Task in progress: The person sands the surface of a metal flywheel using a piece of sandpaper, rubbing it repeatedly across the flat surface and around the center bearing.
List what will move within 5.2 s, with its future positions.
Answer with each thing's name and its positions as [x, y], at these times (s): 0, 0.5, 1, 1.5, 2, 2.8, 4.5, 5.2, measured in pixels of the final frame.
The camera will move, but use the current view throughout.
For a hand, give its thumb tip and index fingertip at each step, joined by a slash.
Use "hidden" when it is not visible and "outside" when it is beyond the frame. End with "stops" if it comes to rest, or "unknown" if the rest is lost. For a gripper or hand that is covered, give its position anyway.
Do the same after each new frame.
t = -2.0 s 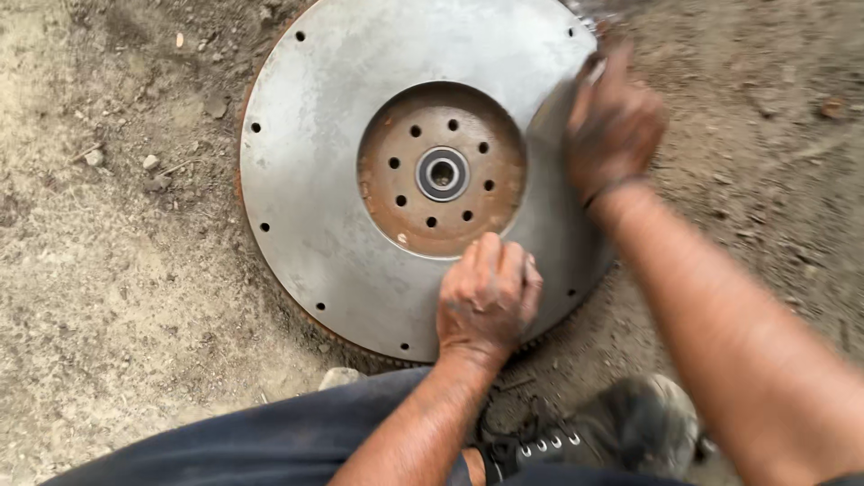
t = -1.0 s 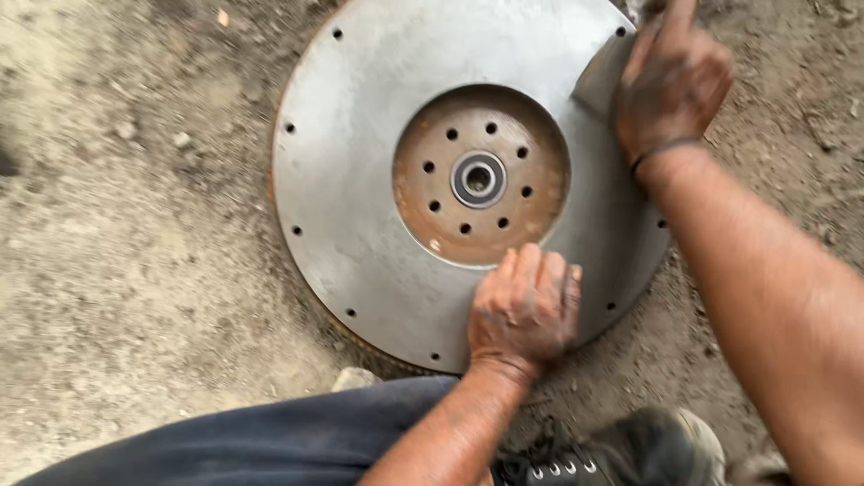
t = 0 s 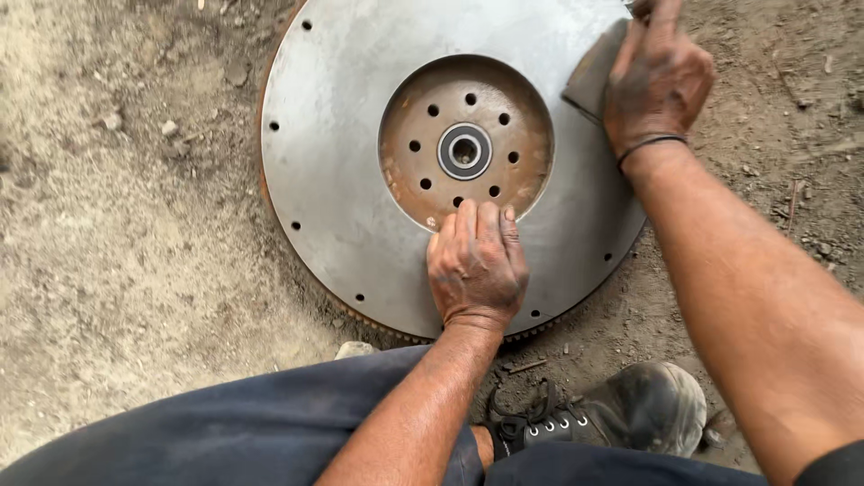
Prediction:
gray sandpaper sheet: [601, 74] [529, 244] [590, 51] [538, 168] [550, 131] [579, 67] [585, 39] [591, 91]
left hand: [506, 209]/[495, 225] [507, 218]/[494, 222] [520, 208]/[499, 221] [529, 217]/[489, 223] [540, 218]/[491, 217] [544, 221]/[492, 211] [543, 210]/[499, 211] [537, 206]/[500, 223]
right hand: [644, 25]/[648, 11] [532, 236]/[542, 218] [621, 27]/[650, 7] [568, 142]/[575, 124] [576, 101]/[591, 82] [613, 29]/[634, 6] outside [627, 56]/[640, 42]

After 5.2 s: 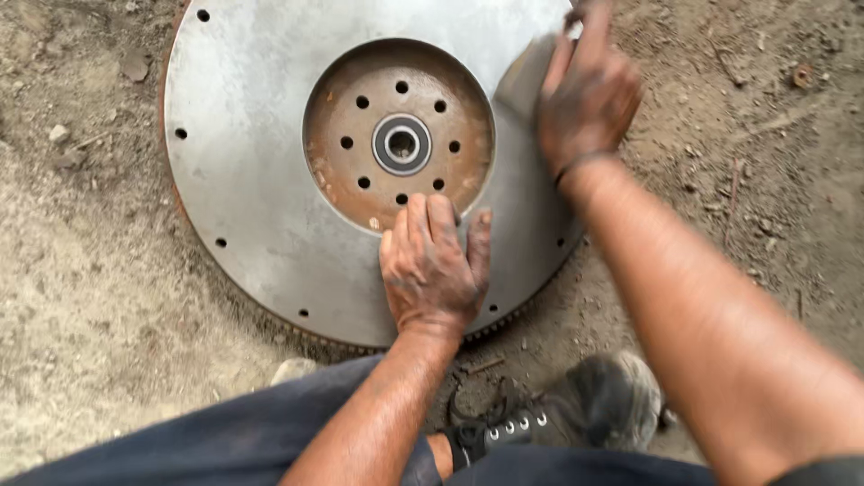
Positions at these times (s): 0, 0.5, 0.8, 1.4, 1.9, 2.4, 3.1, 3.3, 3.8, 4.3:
gray sandpaper sheet: [533, 81] [506, 227] [533, 124] [551, 137] [562, 125] [574, 118] [544, 167] [550, 177] [549, 172] [532, 165]
left hand: [482, 207]/[447, 226] [485, 214]/[452, 224] [481, 208]/[452, 227] [488, 208]/[452, 219] [491, 211]/[453, 221] [490, 211]/[454, 220] [495, 211]/[457, 227] [543, 202]/[477, 177] [513, 174]/[501, 134] [527, 173]/[522, 132]
right hand: [566, 42]/[578, 27] [512, 207]/[523, 191] [561, 105]/[589, 75] [552, 166]/[558, 156] [600, 129]/[608, 123] [612, 128]/[621, 85] [576, 165]/[591, 139] [572, 179]/[599, 159] [606, 159]/[586, 141] [586, 154]/[538, 158]

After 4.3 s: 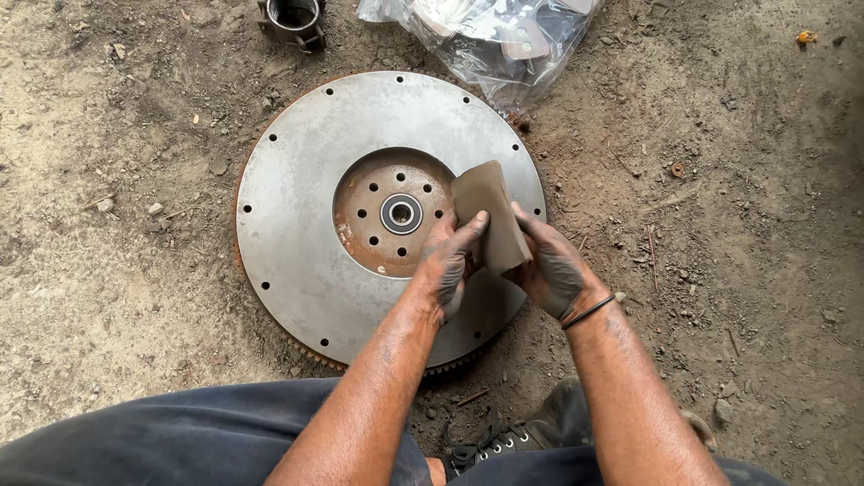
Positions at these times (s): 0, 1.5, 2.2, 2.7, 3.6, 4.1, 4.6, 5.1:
gray sandpaper sheet: [490, 216] [490, 254] [482, 237] [503, 172] [481, 194] [471, 232] [476, 159] [460, 249]
left hand: [484, 216]/[483, 198] [466, 240]/[472, 234] [467, 251]/[469, 234] [445, 240]/[435, 239] [456, 235]/[441, 243] [461, 234]/[438, 239] [457, 231]/[440, 242] [464, 231]/[437, 237]
right hand: [521, 205]/[495, 215] [494, 262]/[502, 255] [498, 197]/[511, 196] [516, 124]/[529, 114] [493, 152]/[502, 139] [471, 203]/[481, 196] [490, 118]/[500, 99] [463, 238]/[472, 217]

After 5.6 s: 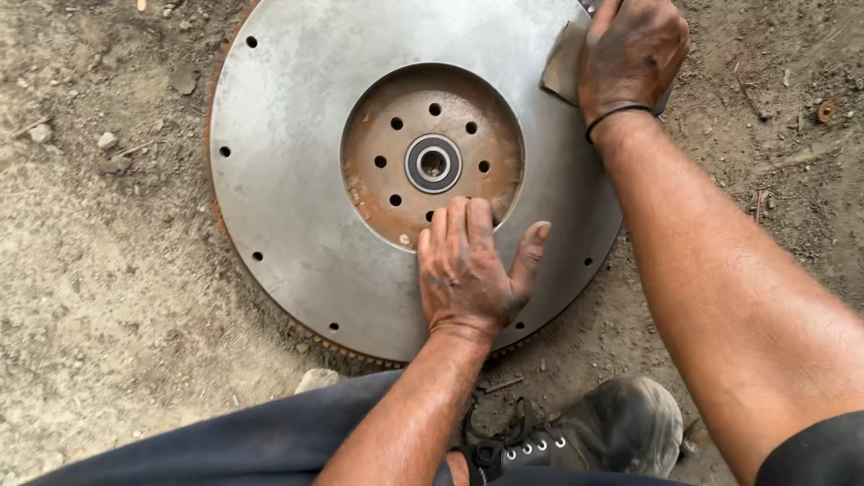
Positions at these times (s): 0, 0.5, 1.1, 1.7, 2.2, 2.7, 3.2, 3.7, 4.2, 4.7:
gray sandpaper sheet: [570, 65] [529, 258] [575, 173] [601, 122] [540, 266] [550, 78] [530, 228] [516, 156] [522, 167] [521, 220]
round metal flywheel: [432, 163] [439, 186] [439, 170] [450, 164] [440, 181] [444, 163] [441, 176] [434, 176] [433, 166] [435, 175]
left hand: [541, 223]/[489, 221] [525, 227]/[487, 232] [546, 225]/[493, 223] [547, 208]/[507, 224] [537, 215]/[502, 224] [553, 219]/[505, 226] [529, 218]/[495, 224] [553, 229]/[502, 221] [544, 221]/[499, 218] [556, 223]/[496, 210]
right hand: [617, 20]/outside [546, 223]/[551, 216] [599, 119]/[601, 111] [648, 46]/[660, 40] [549, 245]/[561, 235] [591, 8]/outside [536, 203]/[554, 189] [545, 90]/[570, 71] [548, 113]/[573, 88] [537, 174]/[548, 157]

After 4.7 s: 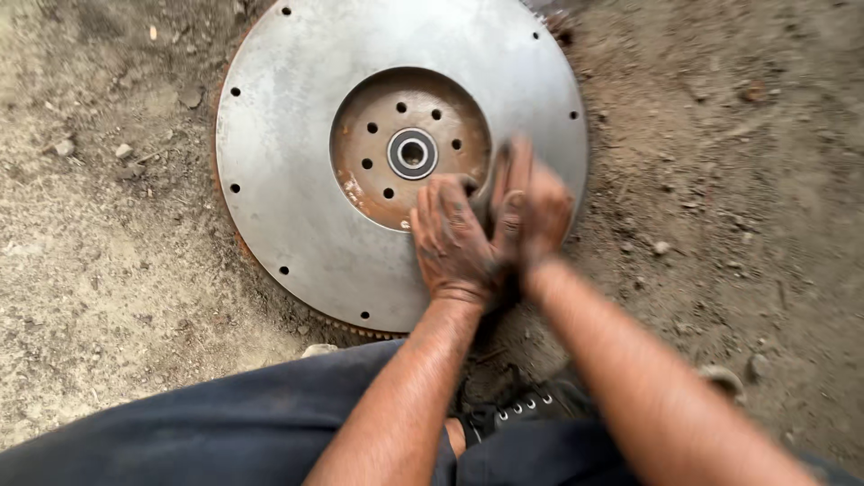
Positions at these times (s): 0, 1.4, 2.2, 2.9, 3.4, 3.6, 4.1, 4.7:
gray sandpaper sheet: [494, 200] [542, 192] [519, 170] [502, 200] [495, 239] [486, 249] [490, 109] [481, 152]
round metal flywheel: [412, 154] [419, 147] [415, 154] [413, 164] [413, 164] [413, 171] [405, 152] [401, 146]
left hand: [516, 187]/[468, 185] [524, 167]/[493, 178] [521, 165]/[494, 163] [481, 216]/[469, 205] [472, 241]/[460, 240] [467, 222]/[454, 238] [477, 203]/[459, 227] [471, 195]/[451, 218]
right hand: [503, 158]/[511, 143] [575, 138]/[581, 124] [538, 120]/[552, 113] [505, 153]/[525, 142] [483, 205]/[494, 199] [486, 216]/[495, 207] [488, 41]/[503, 22] [492, 98]/[497, 80]

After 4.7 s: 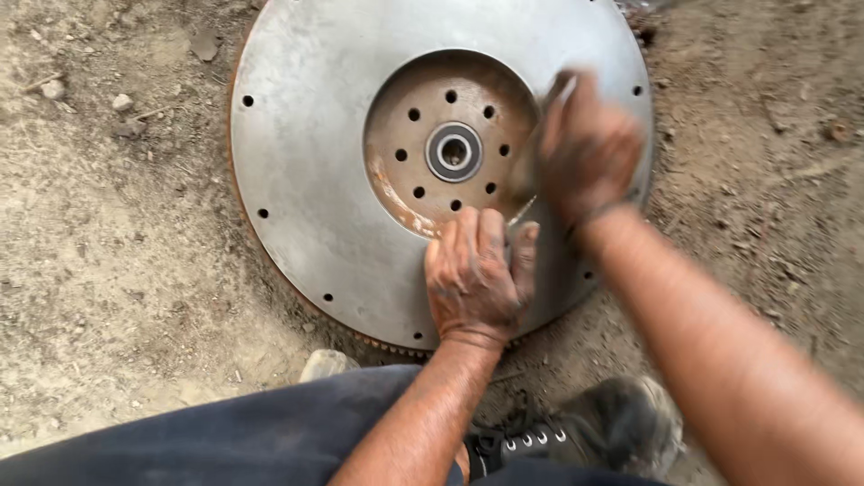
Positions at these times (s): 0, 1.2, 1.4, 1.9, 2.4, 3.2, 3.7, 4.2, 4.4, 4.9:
gray sandpaper sheet: [533, 162] [526, 184] [540, 257] [548, 112] [534, 191] [565, 201] [553, 203] [583, 105] [572, 116] [541, 187]
left hand: [529, 222]/[497, 240] [548, 240]/[501, 234] [546, 238]/[507, 242] [568, 234]/[518, 238] [562, 238]/[518, 239] [511, 206]/[493, 223] [534, 213]/[496, 225] [529, 203]/[494, 220] [542, 210]/[502, 227] [532, 204]/[497, 218]
right hand: [558, 102]/[569, 83] [534, 133]/[545, 137] [529, 234]/[526, 219] [582, 42]/[602, 35] [551, 152]/[557, 140] [582, 155]/[593, 141] [577, 164]/[591, 145] [625, 55]/[647, 48] [609, 67]/[625, 52] [548, 156]/[560, 135]

